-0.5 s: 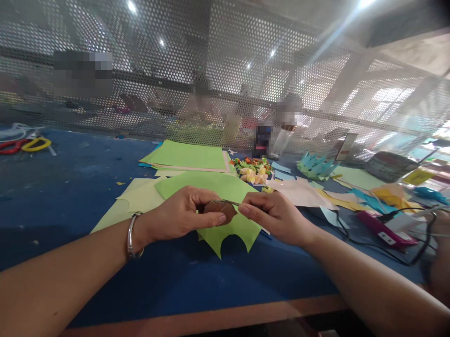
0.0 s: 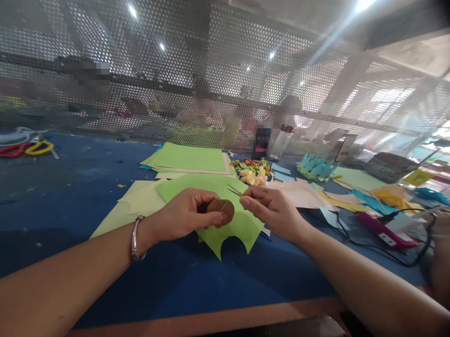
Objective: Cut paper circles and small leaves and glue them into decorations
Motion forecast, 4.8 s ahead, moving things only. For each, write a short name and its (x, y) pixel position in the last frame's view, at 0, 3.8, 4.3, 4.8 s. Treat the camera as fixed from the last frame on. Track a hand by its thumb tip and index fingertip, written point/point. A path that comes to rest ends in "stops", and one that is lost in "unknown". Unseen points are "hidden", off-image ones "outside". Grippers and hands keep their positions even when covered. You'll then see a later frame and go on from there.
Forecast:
green paper sheet with cutouts: (214, 192) (198, 162) stops
brown cardboard circle: (221, 211) (238, 232) stops
dark red thread snips: (239, 193) (253, 205) (255, 205) (252, 188)
right hand: (239, 198)/(246, 211) (250, 211)/(255, 212) (249, 210)/(257, 212) (243, 189)/(253, 198)

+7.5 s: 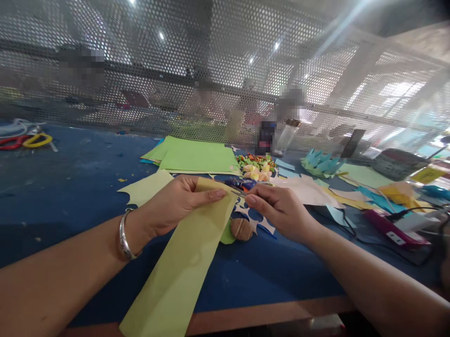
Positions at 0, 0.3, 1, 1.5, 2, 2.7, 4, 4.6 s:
long pale yellow paper sheet: (186, 259) (186, 260) (186, 259) (186, 260) (187, 262) (189, 265) (199, 264) (199, 266)
left hand: (230, 194)/(229, 197) (231, 195)/(230, 198) (231, 197)/(230, 201) (232, 199)/(230, 204) (235, 201)/(233, 207) (235, 207)/(236, 212) stops
right hand: (246, 197)/(253, 210) (245, 198)/(253, 212) (245, 198)/(259, 214) (246, 199)/(261, 214) (244, 199)/(262, 215) (243, 201)/(262, 216) (244, 202)/(263, 217) (242, 203)/(259, 217)

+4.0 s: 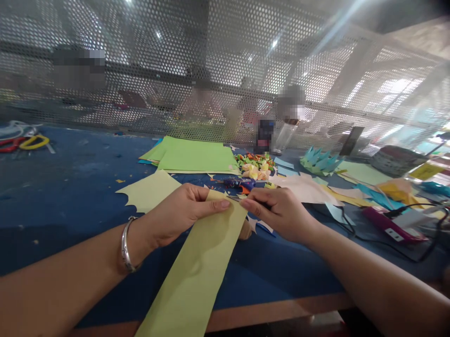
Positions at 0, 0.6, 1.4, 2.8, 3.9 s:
long pale yellow paper sheet: (197, 265) (196, 267) (197, 270) (207, 271) (208, 272)
left hand: (234, 203)/(234, 212) (235, 206)/(233, 215) (236, 213)/(238, 219) (235, 211)/(238, 220) (238, 217)/(239, 225)
right hand: (242, 201)/(261, 216) (241, 203)/(258, 216) (239, 204)/(250, 219) (240, 204)/(258, 219) (237, 207)/(252, 222)

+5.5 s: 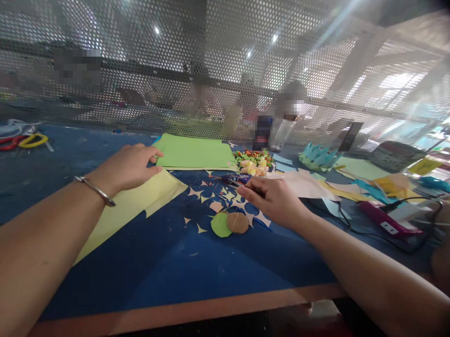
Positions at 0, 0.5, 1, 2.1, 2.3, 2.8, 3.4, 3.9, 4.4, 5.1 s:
dark red thread snips: (246, 188) (252, 180) (251, 193) hidden hidden hidden hidden hidden hidden hidden
tiny yellow paper strip: hidden hidden hidden (229, 180) (231, 180) (231, 180) (232, 192) (235, 194) stops
left hand: (163, 165)/(164, 161) (232, 210)/(226, 208) (224, 198)/(219, 205) (234, 183)/(229, 178) (235, 185)/(230, 182) (237, 187)/(228, 177) (239, 193)/(233, 178) (241, 196)/(236, 180) (242, 195)/(240, 181) (239, 192)/(238, 176)
right hand: (239, 190)/(256, 201) (248, 180)/(267, 194) (244, 193)/(263, 204) (236, 206)/(234, 199) (235, 209)/(229, 205) (237, 199)/(234, 202) (235, 192)/(239, 194) (237, 191)/(243, 192) (238, 190)/(245, 184) (238, 189)/(245, 184)

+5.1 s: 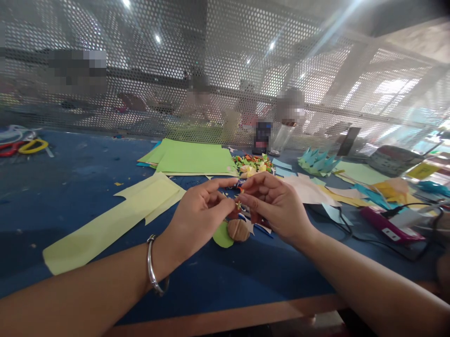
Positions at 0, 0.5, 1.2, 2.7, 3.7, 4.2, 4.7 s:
tiny yellow paper strip: (238, 204) (237, 200) (230, 186) (217, 172) (214, 169) (214, 170) (224, 182)
thin blue pen tool: (264, 230) (264, 230) (264, 230) (241, 220) (256, 191) (260, 180) (263, 174)
left hand: (241, 200)/(239, 183) (248, 207)/(238, 186) (237, 194)/(229, 176) (223, 178)/(218, 175) (221, 176)/(216, 172) (221, 176)/(215, 172) (231, 186)/(225, 181)
right hand: (240, 197)/(246, 191) (239, 197)/(246, 191) (248, 186)/(253, 186) (253, 226)/(247, 221) (253, 195)/(252, 193) (255, 177)/(243, 183) (262, 172)/(252, 175)

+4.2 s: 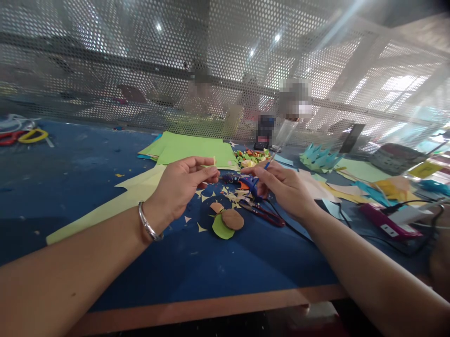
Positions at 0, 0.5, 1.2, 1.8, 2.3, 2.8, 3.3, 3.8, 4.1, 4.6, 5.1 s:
tiny yellow paper strip: (214, 162) (225, 174) (234, 182) (223, 192) (228, 190) (229, 187) (227, 193) (232, 190) (230, 189) (228, 189) (226, 194)
thin blue pen tool: (262, 172) (265, 166) (261, 167) (257, 173) (257, 174) (257, 173) (257, 177) (261, 177) (261, 177) (261, 177) (259, 181)
left hand: (222, 168)/(216, 164) (232, 178)/(226, 173) (224, 162)/(234, 177) (231, 174)/(229, 179) (231, 177)/(226, 188) (228, 169)/(228, 181) (232, 180)/(229, 183) (240, 183)/(234, 195) (234, 179)/(230, 191) (235, 183)/(229, 189) (235, 189)/(226, 193)
right hand: (256, 170)/(244, 175) (263, 163)/(254, 167) (266, 159)/(254, 168) (258, 169)/(249, 175) (259, 168)/(247, 172) (261, 167)/(249, 171) (259, 172)/(246, 178) (261, 171)/(249, 177) (258, 172)/(248, 182) (253, 176)/(247, 187) (250, 177)/(247, 190)

